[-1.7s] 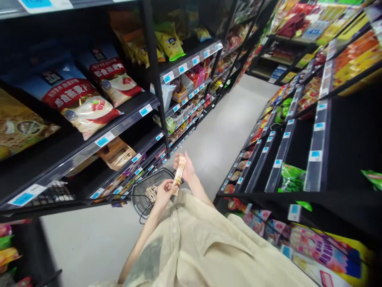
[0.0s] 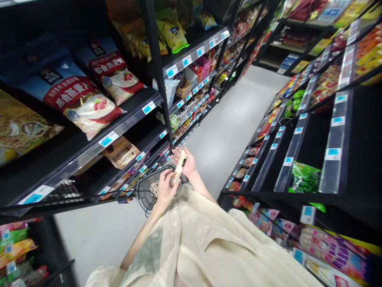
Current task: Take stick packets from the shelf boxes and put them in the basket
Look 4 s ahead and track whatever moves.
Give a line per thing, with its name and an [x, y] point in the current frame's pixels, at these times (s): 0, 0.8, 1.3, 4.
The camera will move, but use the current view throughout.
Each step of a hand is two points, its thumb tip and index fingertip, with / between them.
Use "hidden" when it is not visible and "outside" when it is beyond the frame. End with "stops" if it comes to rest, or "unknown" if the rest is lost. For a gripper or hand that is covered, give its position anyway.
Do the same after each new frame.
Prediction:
beige stick packet: [179, 167] [151, 173] [162, 166] hidden
left hand: [178, 179]/[177, 173] [147, 175]/[136, 169] [156, 172]/[158, 167] [143, 166]/[139, 162]
right hand: [183, 148]/[176, 148] [158, 181]/[160, 181] [164, 171]/[164, 173] unknown

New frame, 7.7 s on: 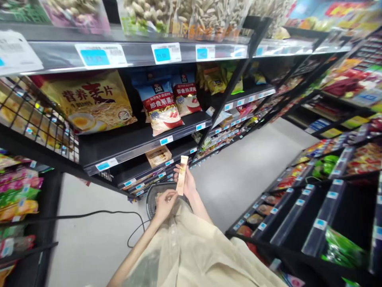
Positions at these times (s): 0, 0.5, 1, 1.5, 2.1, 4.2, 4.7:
beige stick packet: [181, 175] [181, 170] [173, 169] [175, 172] [178, 169] hidden hidden
left hand: [177, 194]/[177, 194] [166, 170]/[161, 170] [176, 152]/[170, 152] [176, 151]/[174, 152] [176, 151]/[181, 154] unknown
right hand: [185, 164]/[178, 165] [186, 167]/[186, 165] [172, 185]/[174, 180] [176, 183]/[176, 182] [179, 182]/[182, 182] [206, 208]/[204, 208] [205, 209]/[204, 210]

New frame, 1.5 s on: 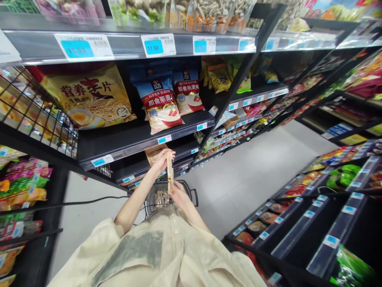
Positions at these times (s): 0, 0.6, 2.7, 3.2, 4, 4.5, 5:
left hand: [172, 151]/[171, 152] [173, 151]/[178, 155] unknown
right hand: [170, 185]/[171, 183] [174, 183]/[177, 183] [202, 212]/[200, 211] [201, 213]/[200, 213] [201, 214]/[200, 215] [197, 207]/[196, 208] [191, 229]/[190, 232]

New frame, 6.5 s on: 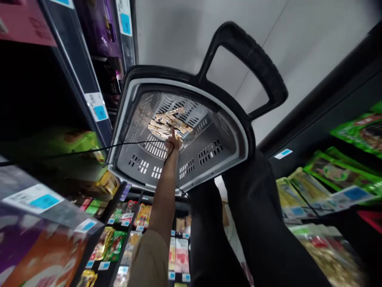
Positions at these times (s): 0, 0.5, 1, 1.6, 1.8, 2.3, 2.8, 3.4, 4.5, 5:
left hand: [178, 140]/[173, 131] [181, 141]/[175, 139] [200, 205]/[198, 185] unknown

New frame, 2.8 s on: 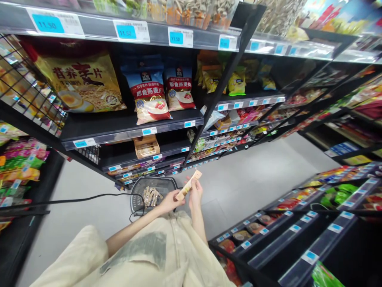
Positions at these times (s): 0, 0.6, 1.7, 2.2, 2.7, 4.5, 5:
beige stick packet: [189, 186] [187, 183] [181, 183] [189, 178] [179, 197] hidden hidden
right hand: [193, 178]/[191, 176] [190, 178]/[190, 176] [180, 181]/[178, 182] [189, 180]/[185, 178] [176, 193]/[178, 191] unknown

